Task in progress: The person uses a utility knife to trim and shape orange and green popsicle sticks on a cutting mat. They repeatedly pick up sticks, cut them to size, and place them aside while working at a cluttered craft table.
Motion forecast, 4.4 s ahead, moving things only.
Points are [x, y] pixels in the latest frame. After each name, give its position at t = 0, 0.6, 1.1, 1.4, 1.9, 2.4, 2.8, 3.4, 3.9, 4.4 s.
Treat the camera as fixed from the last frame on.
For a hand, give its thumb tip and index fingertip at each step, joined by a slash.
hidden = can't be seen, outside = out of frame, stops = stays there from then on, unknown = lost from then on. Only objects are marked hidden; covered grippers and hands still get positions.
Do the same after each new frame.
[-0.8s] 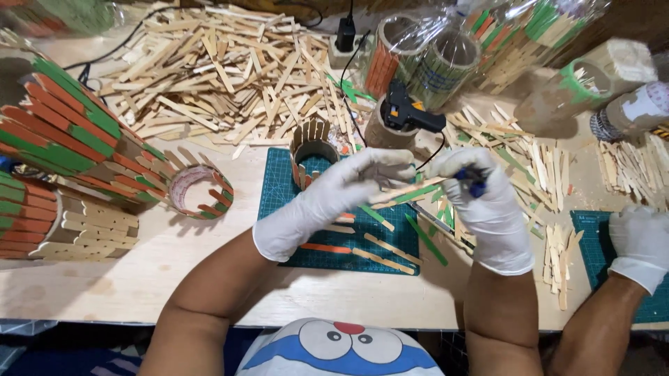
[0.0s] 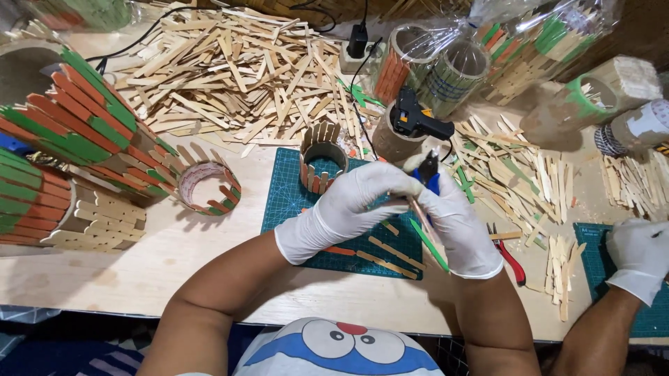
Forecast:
orange popsicle stick: [415, 209] [389, 156] [393, 168] [396, 168] [395, 166] [395, 168] stops
blue-handled cutters: [429, 172] [422, 192] [424, 191] [421, 197] [425, 197] [423, 195] [423, 194] [419, 196] [417, 199] [410, 191]
left hand: [409, 201]/[420, 190] [391, 169]/[388, 148] [397, 180]/[393, 169] [398, 181]/[395, 170] [394, 178]/[391, 168] [395, 179]/[391, 166] [398, 180]/[395, 167] [399, 176]/[398, 163] [398, 177]/[397, 162] [392, 172]/[391, 161]
right hand: [404, 177]/[408, 162] [407, 200]/[417, 185] [410, 192]/[417, 186] [413, 199]/[415, 194] [414, 189]/[419, 190] [417, 188]/[422, 193] [413, 191]/[420, 189] [411, 193]/[419, 191] [404, 190]/[407, 191] [390, 181]/[407, 193]

